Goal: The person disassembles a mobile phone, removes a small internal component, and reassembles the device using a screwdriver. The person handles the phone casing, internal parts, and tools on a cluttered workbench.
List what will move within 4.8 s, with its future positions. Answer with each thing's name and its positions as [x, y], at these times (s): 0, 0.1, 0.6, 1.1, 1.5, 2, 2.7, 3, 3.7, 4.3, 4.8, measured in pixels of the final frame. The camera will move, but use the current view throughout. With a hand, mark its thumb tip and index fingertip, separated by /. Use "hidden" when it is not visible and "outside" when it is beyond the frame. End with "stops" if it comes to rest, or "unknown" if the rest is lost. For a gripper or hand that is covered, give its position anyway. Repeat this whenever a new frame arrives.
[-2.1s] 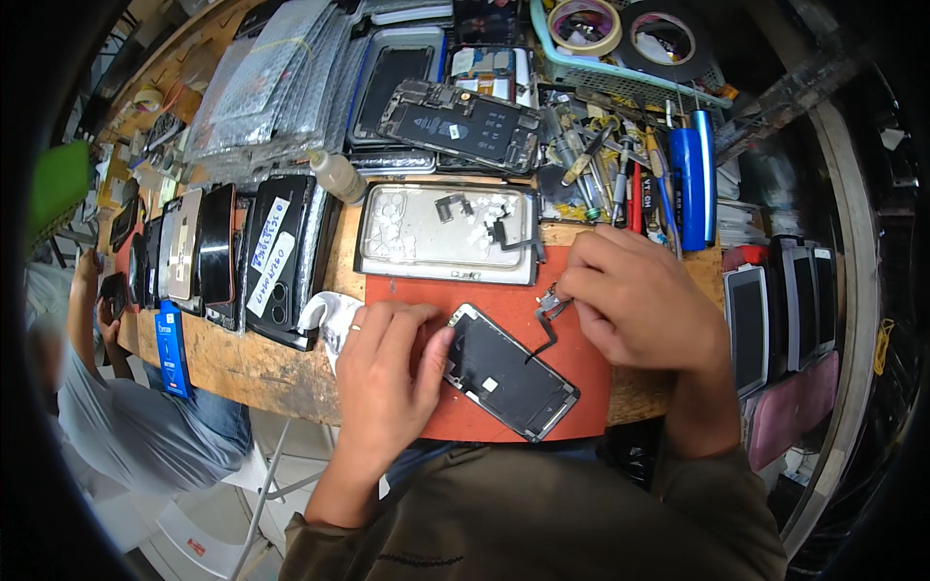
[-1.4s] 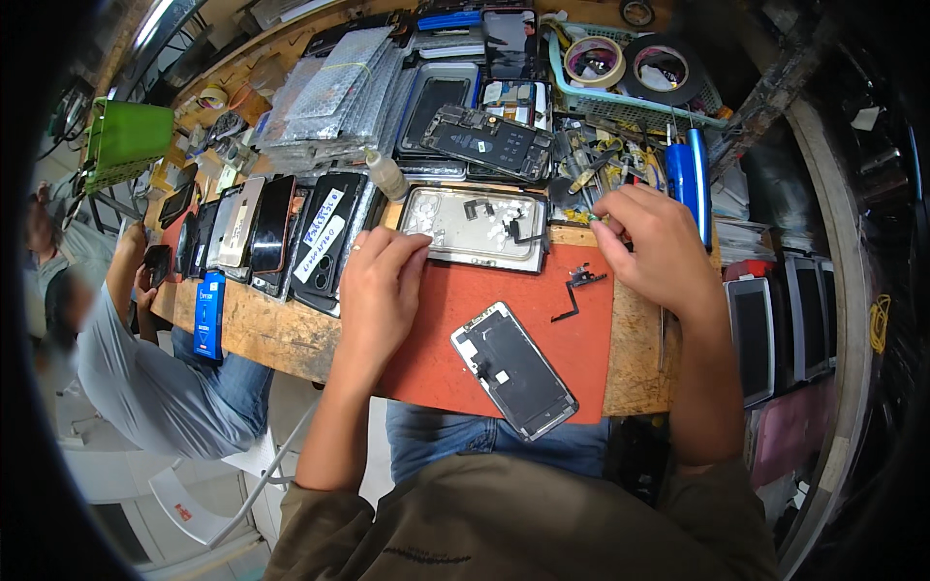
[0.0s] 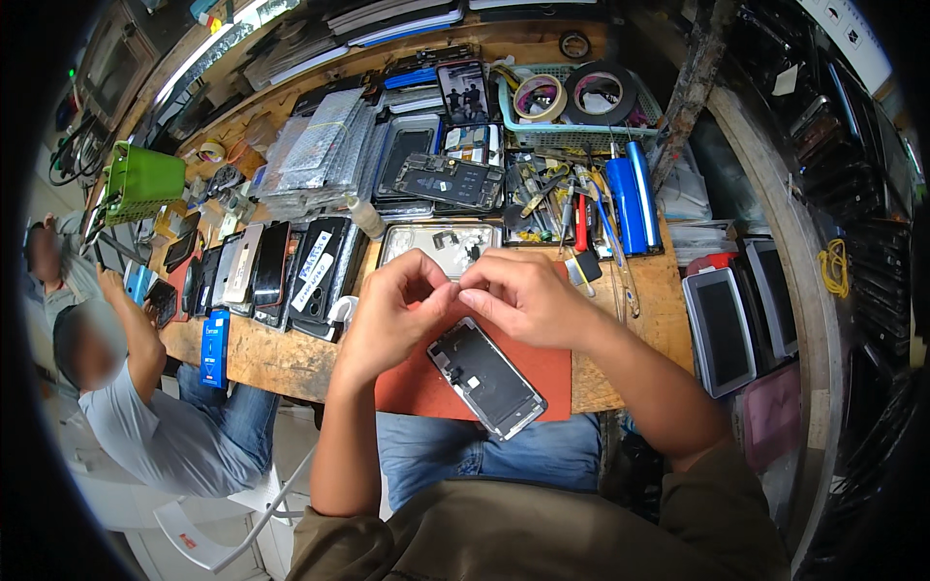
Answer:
earpiece speaker flex cable: [538, 287] [538, 287] [538, 287] [538, 287] [538, 287] [538, 287] [538, 287] [538, 287] [539, 295] [540, 301] [486, 332]
left hand: [447, 288]/[437, 290] [445, 291]/[435, 286] [439, 308]/[436, 299] [447, 339]/[434, 303] [405, 335]/[408, 338] [436, 354]/[433, 346] [450, 358]/[441, 345] [448, 357]/[440, 348] [447, 358]/[434, 335] [452, 335]/[449, 328] [475, 328]/[464, 309]
right hand: [465, 298]/[466, 288] [456, 302]/[461, 300] [456, 315]/[453, 306] [461, 345]/[456, 337] [479, 329]/[476, 323] [478, 336]/[478, 330] [474, 345]/[473, 339] [473, 344]/[470, 334] [494, 292]/[493, 283] [561, 294]/[557, 285] [510, 325]/[502, 314]

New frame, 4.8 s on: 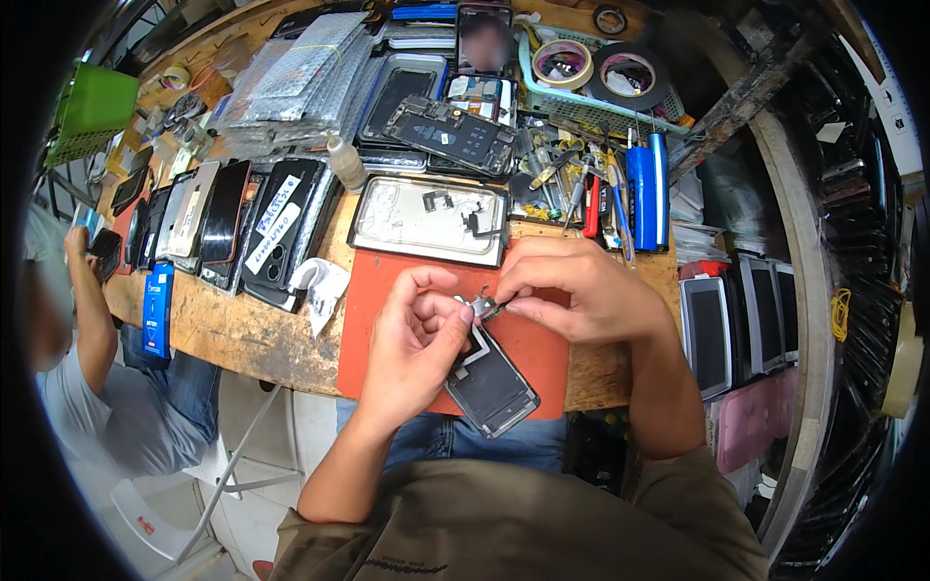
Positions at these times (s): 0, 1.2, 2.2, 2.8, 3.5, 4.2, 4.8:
earpiece speaker flex cable: [480, 317] [451, 334] stops
left hand: [468, 311]/[455, 286] [431, 339]/[430, 326] [428, 334]/[427, 322] [435, 332]/[431, 319] [423, 352]/[438, 322] stops
right hand: [509, 311]/[502, 298] [488, 333]/[472, 323] [479, 338]/[467, 322] [481, 336]/[476, 325] [479, 337]/[468, 320] [476, 335]/[466, 314] [479, 330]/[460, 309]

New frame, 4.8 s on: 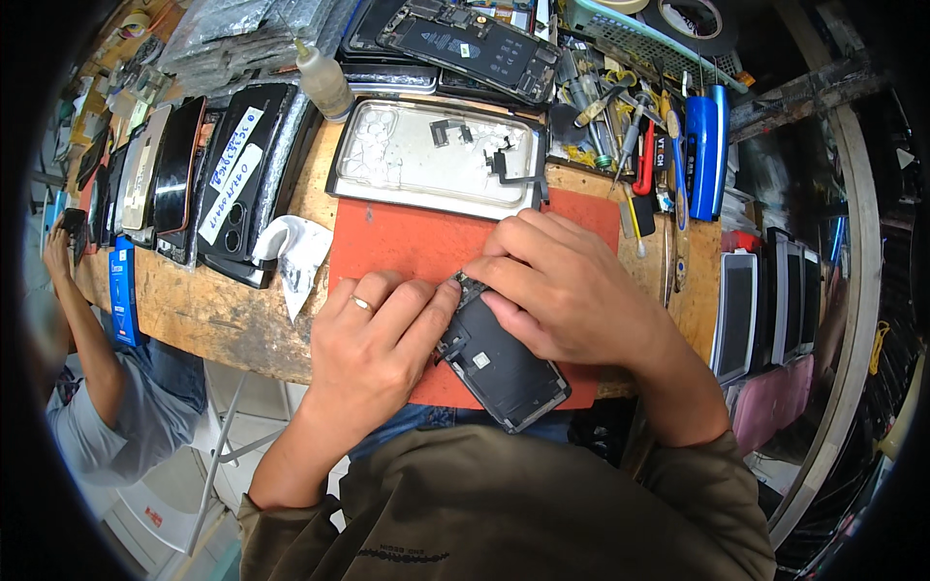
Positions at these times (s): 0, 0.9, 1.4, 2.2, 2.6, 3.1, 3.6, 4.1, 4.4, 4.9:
left hand: [434, 325]/[449, 285] [428, 330]/[438, 296] [430, 328]/[441, 293] [426, 323]/[436, 287] [425, 319]/[435, 287] [426, 322]/[434, 289] [424, 319]/[432, 285] [418, 324]/[430, 281] stops
right hand: [499, 299]/[477, 275] [500, 309]/[470, 286] [487, 311]/[473, 288] [483, 308]/[464, 284] [483, 307]/[473, 289] [480, 309]/[475, 291] [486, 309]/[466, 287] [485, 310]/[472, 287] [484, 307]/[467, 284] [480, 300]/[471, 282]

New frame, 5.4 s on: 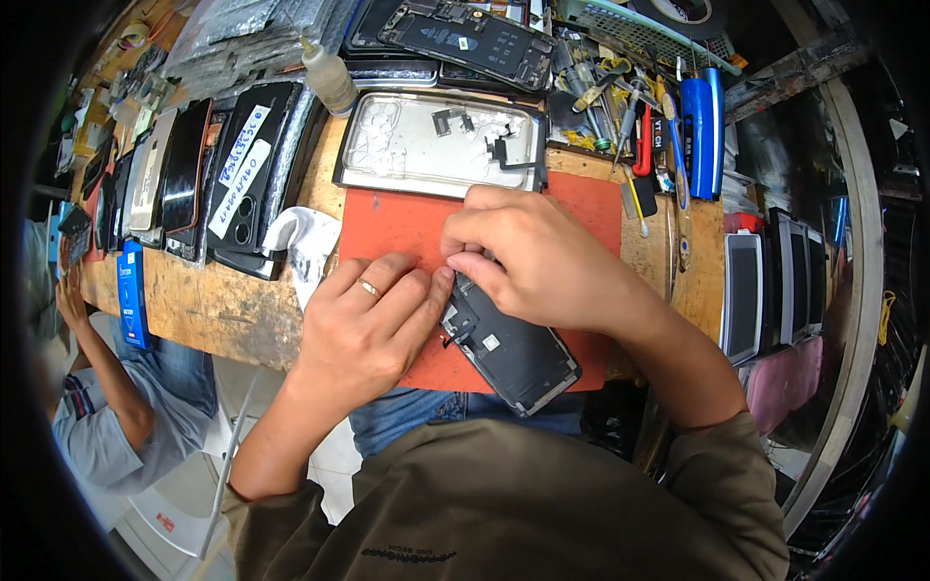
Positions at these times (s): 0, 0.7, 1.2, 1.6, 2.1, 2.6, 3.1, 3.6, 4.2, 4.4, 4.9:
left hand: [425, 314]/[438, 270] [420, 309]/[435, 276] [424, 303]/[439, 270] [410, 306]/[439, 267] [414, 308]/[437, 269] [417, 310]/[438, 272] [420, 317]/[437, 276] [444, 289]/[438, 272] [444, 299]/[436, 284] stops
right hand: [458, 260]/[459, 251] [456, 255]/[459, 251] [456, 255]/[458, 257] [457, 252]/[460, 252] [459, 255]/[463, 254] [458, 255]/[461, 253] [461, 254]/[464, 252] [476, 260]/[470, 252] [470, 278]/[458, 270] [466, 281]/[453, 272] [469, 278]/[468, 269]

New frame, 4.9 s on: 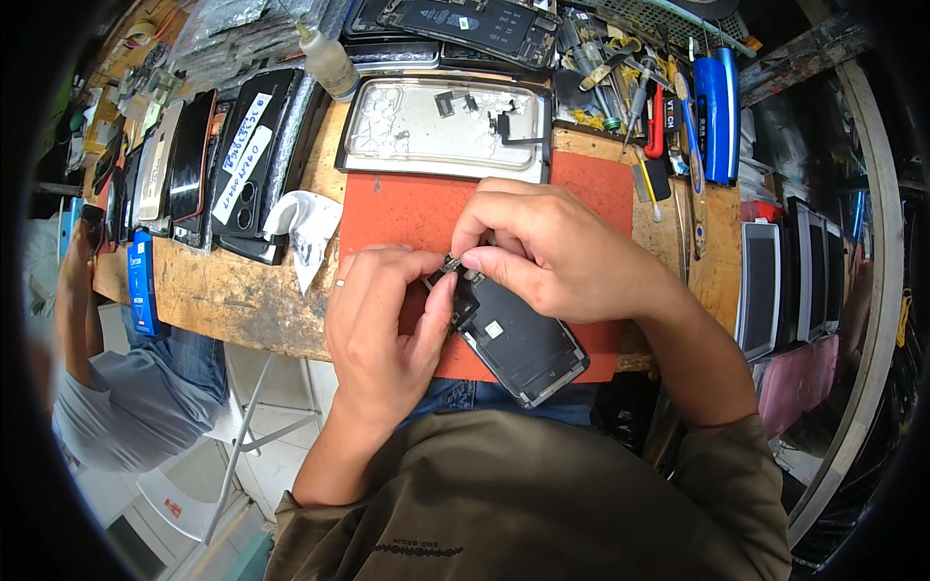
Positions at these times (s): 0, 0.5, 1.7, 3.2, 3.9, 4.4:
right hand: [473, 262]/[472, 253] [474, 263]/[466, 253] [471, 257]/[457, 243] [505, 271]/[481, 250] [494, 274]/[483, 256] [504, 284]/[484, 260]

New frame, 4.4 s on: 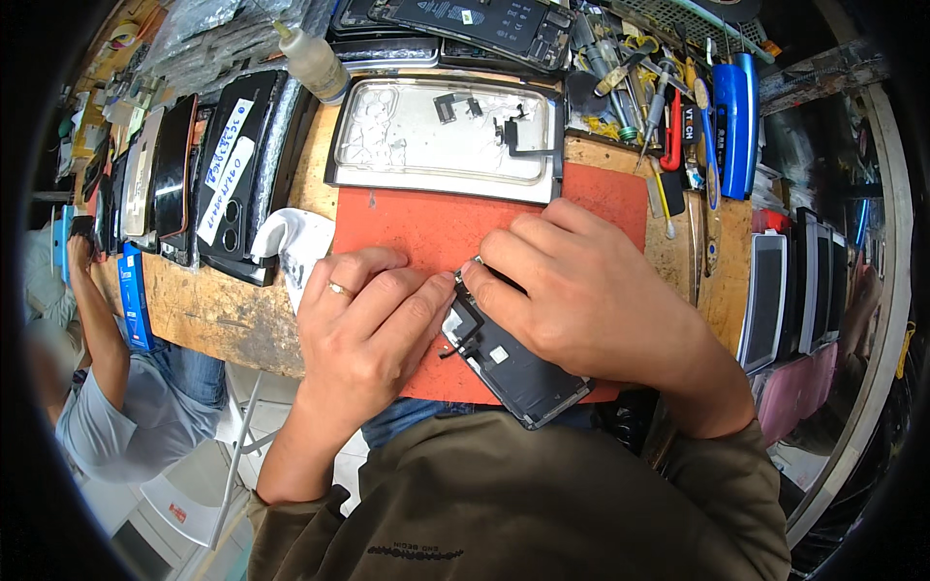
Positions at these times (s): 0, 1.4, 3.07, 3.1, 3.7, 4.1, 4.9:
earpiece speaker flex cable: [466, 309] [468, 332] [471, 308] [471, 303] [471, 303] [471, 304] [485, 322]
left hand: [436, 308]/[441, 279] [427, 316]/[442, 277] [429, 323]/[444, 285] [430, 321]/[444, 282] [430, 318]/[444, 276] [433, 320]/[447, 278] [438, 335]/[452, 300]
right hand: [509, 303]/[488, 277] [514, 311]/[494, 283] [482, 272]/[491, 265] [482, 270]/[491, 262] [481, 268]/[488, 260] [479, 266]/[482, 257] [494, 288]/[489, 274]

